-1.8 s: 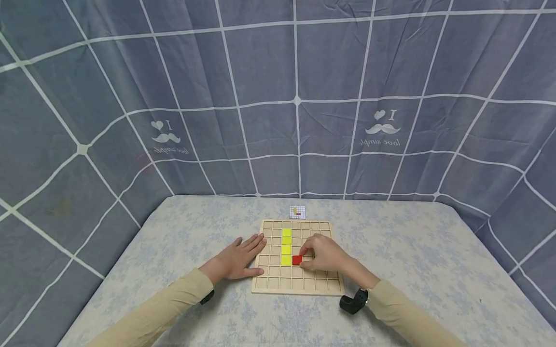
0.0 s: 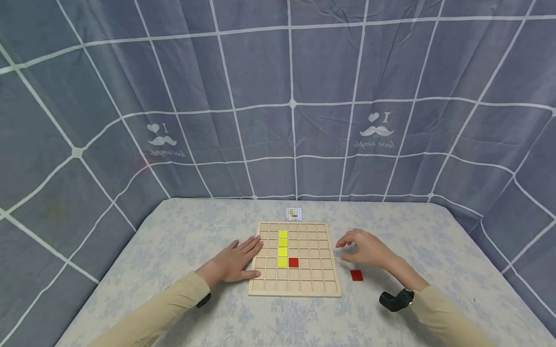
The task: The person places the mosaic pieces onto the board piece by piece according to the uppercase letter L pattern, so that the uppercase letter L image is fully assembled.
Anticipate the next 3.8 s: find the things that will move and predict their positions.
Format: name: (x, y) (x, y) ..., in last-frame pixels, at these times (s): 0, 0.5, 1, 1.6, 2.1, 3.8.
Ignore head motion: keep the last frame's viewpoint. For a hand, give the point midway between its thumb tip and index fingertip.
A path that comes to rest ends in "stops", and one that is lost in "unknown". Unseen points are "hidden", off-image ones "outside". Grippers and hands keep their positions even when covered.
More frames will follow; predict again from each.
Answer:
red square mosaic tile: (356, 275) (356, 275) (356, 275) (354, 268) (337, 255) (305, 261)
right hand: (336, 254) (354, 269) (358, 278) (355, 271) (338, 258) (306, 264)

